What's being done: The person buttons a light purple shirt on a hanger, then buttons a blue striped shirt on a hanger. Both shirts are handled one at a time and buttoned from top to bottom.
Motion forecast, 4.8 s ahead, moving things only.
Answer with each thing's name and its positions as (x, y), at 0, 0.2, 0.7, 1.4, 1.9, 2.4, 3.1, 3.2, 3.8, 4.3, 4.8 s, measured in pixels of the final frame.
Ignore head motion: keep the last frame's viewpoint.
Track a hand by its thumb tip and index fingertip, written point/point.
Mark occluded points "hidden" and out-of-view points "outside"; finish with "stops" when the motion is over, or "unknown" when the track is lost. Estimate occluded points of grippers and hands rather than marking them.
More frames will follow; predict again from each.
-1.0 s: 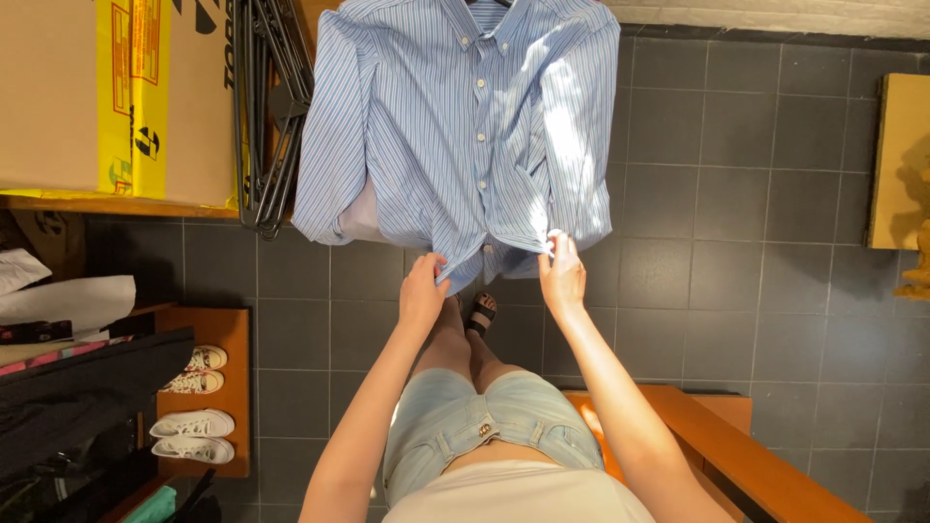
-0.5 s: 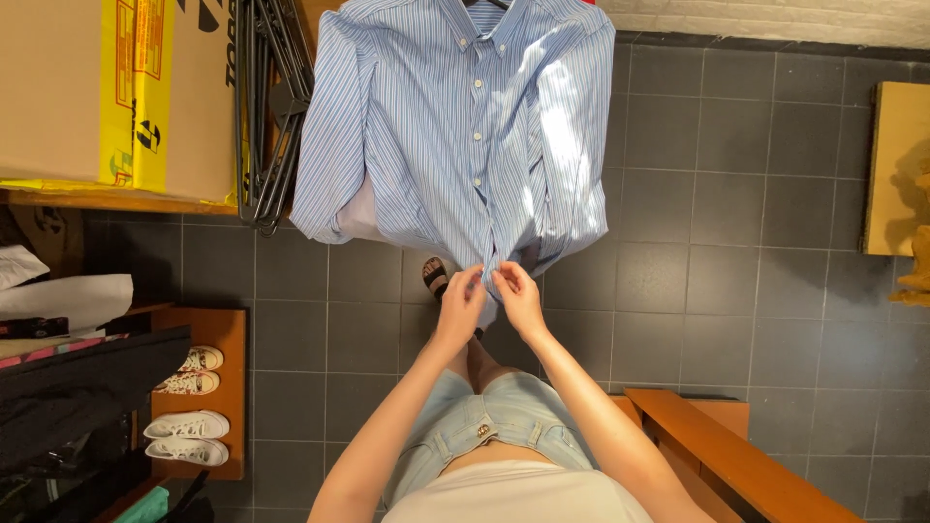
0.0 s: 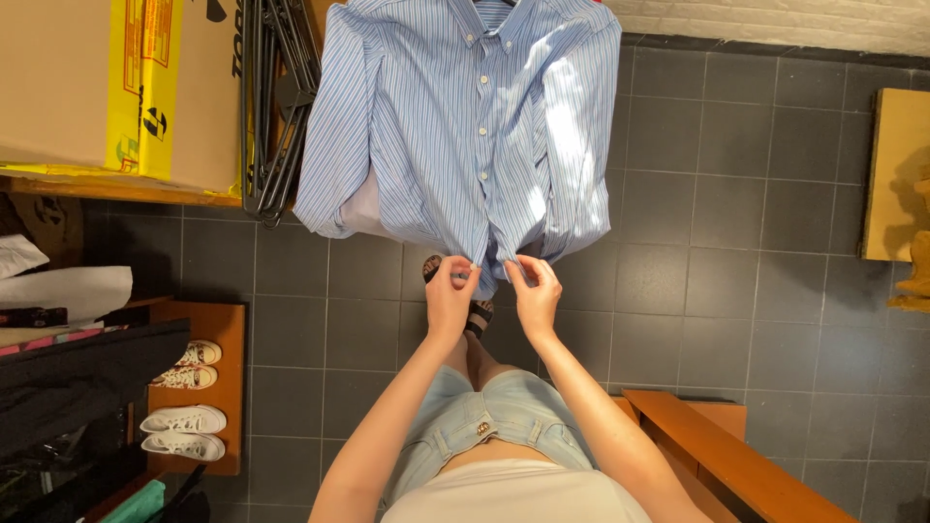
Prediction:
left hand: (477, 269)/(474, 267) (486, 271)/(483, 266) (482, 270)/(482, 264) (485, 264)/(483, 263) (479, 265)/(478, 259) (481, 263)/(480, 259) (476, 309)/(479, 296) (486, 314)/(478, 306) (493, 331)/(483, 323) (474, 320)/(474, 309) (458, 322)/(457, 316)
right hand: (504, 265)/(511, 260) (488, 269)/(493, 264) (491, 273)/(490, 269) (484, 273)/(487, 266) (480, 269)/(487, 268) (485, 264)/(487, 265) (487, 299)/(491, 284) (486, 309)/(492, 286) (485, 322)/(487, 309) (480, 318)/(481, 311) (491, 316)/(499, 310)

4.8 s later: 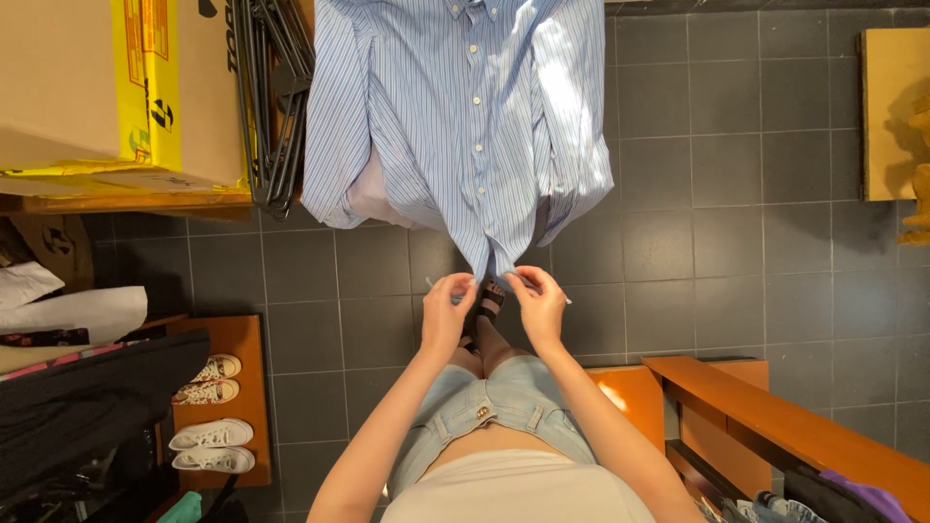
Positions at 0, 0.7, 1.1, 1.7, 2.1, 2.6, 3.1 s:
left hand: (476, 286)/(474, 281) (488, 294)/(485, 291) (493, 294)/(487, 289) (490, 282)/(485, 274) (489, 279)/(488, 276) (483, 278)/(482, 277) (486, 270)/(483, 265)
right hand: (507, 279)/(514, 272) (487, 286)/(491, 278) (497, 291)/(494, 283) (492, 282)/(492, 276) (490, 284)/(492, 277) (487, 280)/(488, 279) (493, 267)/(489, 268)

